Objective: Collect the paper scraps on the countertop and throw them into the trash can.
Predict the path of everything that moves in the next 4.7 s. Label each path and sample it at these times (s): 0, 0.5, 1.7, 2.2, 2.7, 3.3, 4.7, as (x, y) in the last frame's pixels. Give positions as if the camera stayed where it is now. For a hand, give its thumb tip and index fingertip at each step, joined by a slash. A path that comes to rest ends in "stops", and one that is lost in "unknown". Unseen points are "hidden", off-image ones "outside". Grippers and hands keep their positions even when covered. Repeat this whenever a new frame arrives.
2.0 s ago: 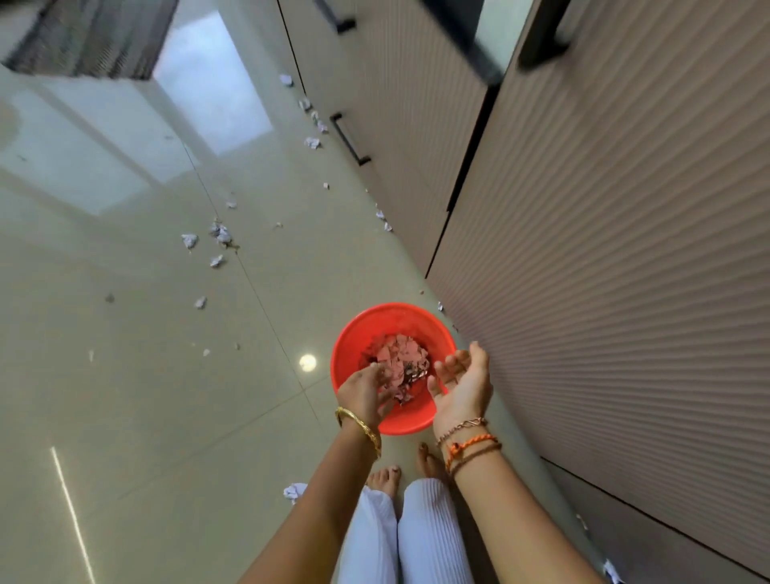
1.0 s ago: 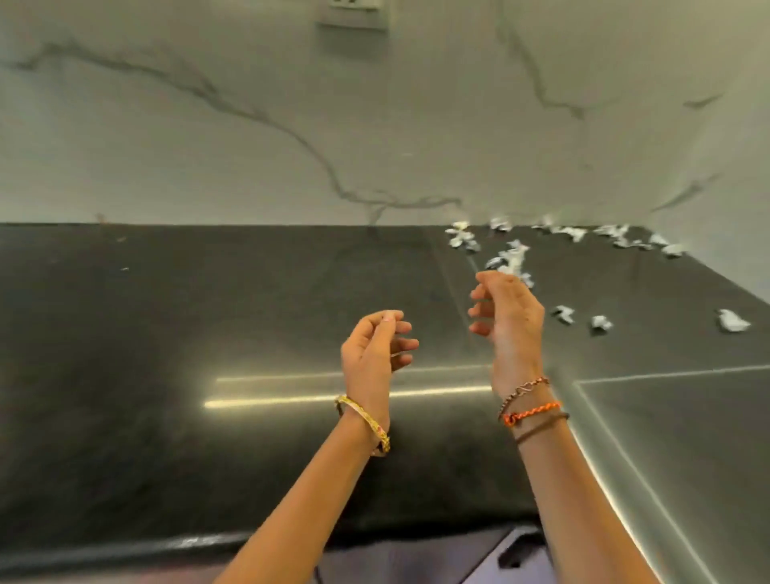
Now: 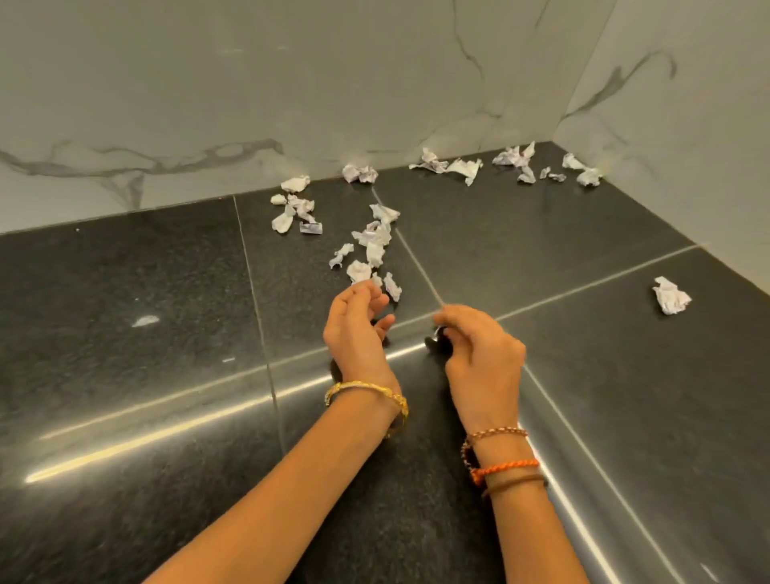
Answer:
handful of crumpled paper scraps: (371, 247) (332, 302) (303, 250) (292, 266) (292, 268) (298, 273) (251, 245)
left hand: (366, 286)/(377, 281) (302, 258)/(324, 251) (287, 243)/(317, 233) (265, 234)/(278, 222) (264, 233)/(284, 217) (276, 232)/(305, 215) (216, 209)/(223, 192)
right hand: (455, 336)/(433, 316) (367, 255)/(364, 237) (275, 235)/(286, 250) (369, 129)/(347, 137) (352, 227)/(361, 236) (272, 228)/(280, 194) (273, 207)/(286, 199)

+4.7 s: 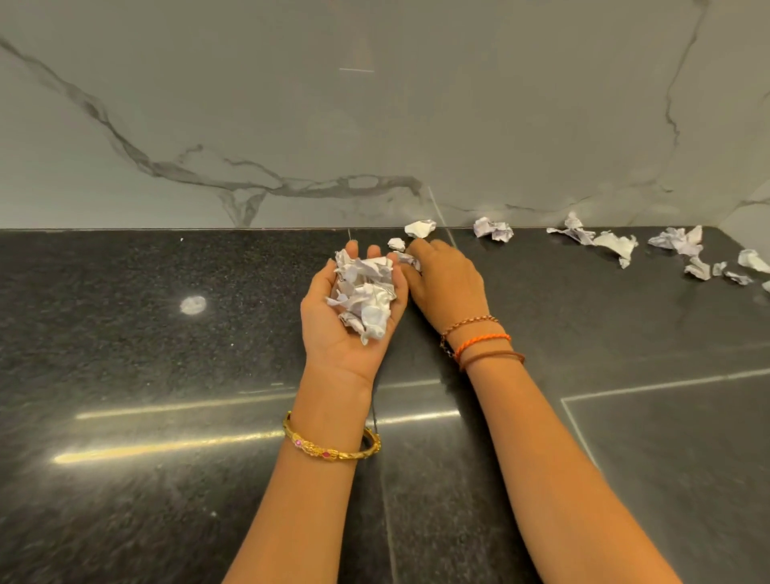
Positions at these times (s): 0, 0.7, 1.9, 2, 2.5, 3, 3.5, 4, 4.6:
handful of crumpled paper scraps: (363, 295) (361, 289) (356, 285) (362, 287) (369, 287) (378, 311) (424, 316) (608, 483) (715, 514)
small crumpled paper scrap: (493, 229) (493, 229) (493, 229) (493, 229) (493, 229) (483, 232) (532, 288) (716, 492) outside
left hand: (345, 253)/(362, 239) (342, 250)/(378, 235) (320, 248)/(351, 235) (328, 248)/(360, 232) (351, 244)/(379, 244) (346, 247)/(367, 253) (407, 260)/(437, 267) (679, 459)/(756, 533) outside
right hand: (397, 256)/(409, 247) (377, 226)/(347, 194) (417, 184)/(414, 218) (376, 203)/(374, 229) (358, 268)/(362, 206) (474, 230)/(482, 224) (526, 285)/(526, 268) outside outside

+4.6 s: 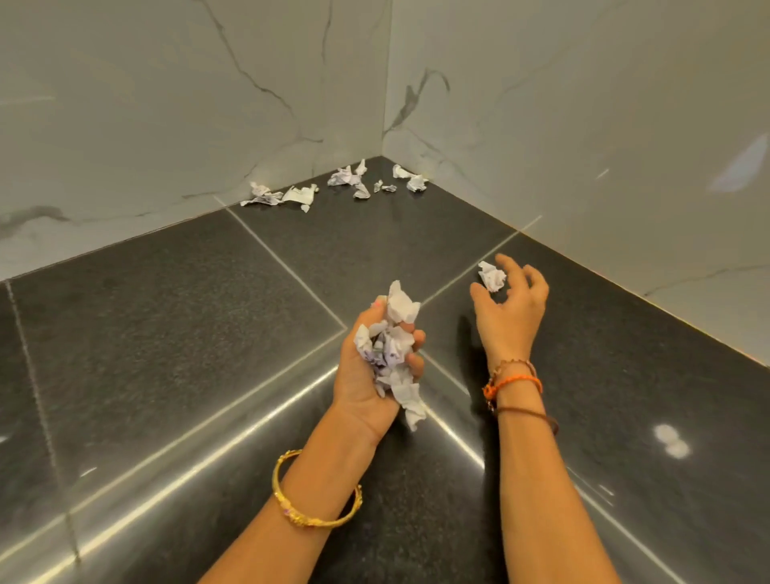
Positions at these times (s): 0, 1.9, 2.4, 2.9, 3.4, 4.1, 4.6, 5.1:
handful of crumpled paper scraps: (389, 352) hidden hidden outside outside hidden hidden hidden

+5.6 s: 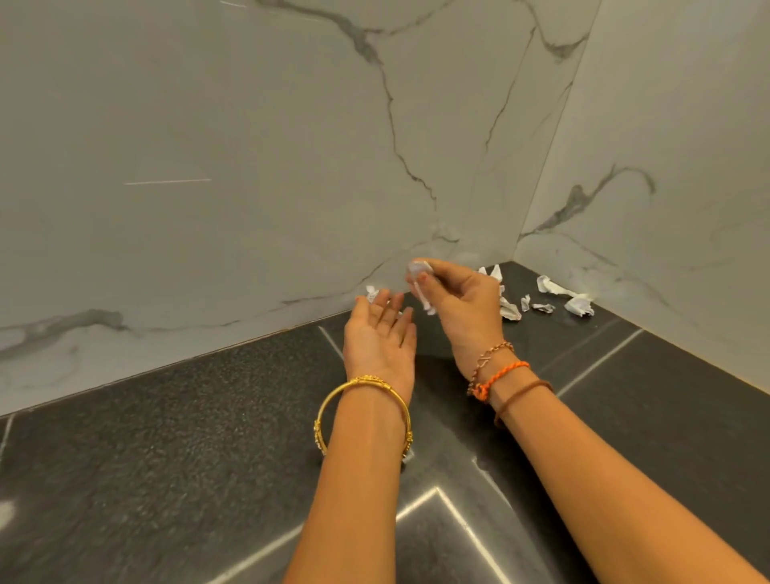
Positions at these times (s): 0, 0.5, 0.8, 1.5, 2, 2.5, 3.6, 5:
handful of crumpled paper scraps: (420, 282) (349, 287) (361, 315) (422, 316) (426, 298) (464, 304) (462, 296) (431, 292)
left hand: (365, 294)/(396, 284) (334, 282)/(360, 281) (345, 284)/(364, 285) (399, 279)/(437, 273) (398, 269)/(429, 255) (437, 268)/(474, 260) (450, 272)/(467, 255) (393, 276)/(424, 249)
right hand: (414, 276)/(409, 259) (381, 298)/(365, 284) (402, 277)/(394, 271) (506, 293)/(516, 264) (463, 289)/(468, 289) (481, 218)/(477, 241) (540, 299)/(523, 291) (471, 239)/(457, 234)

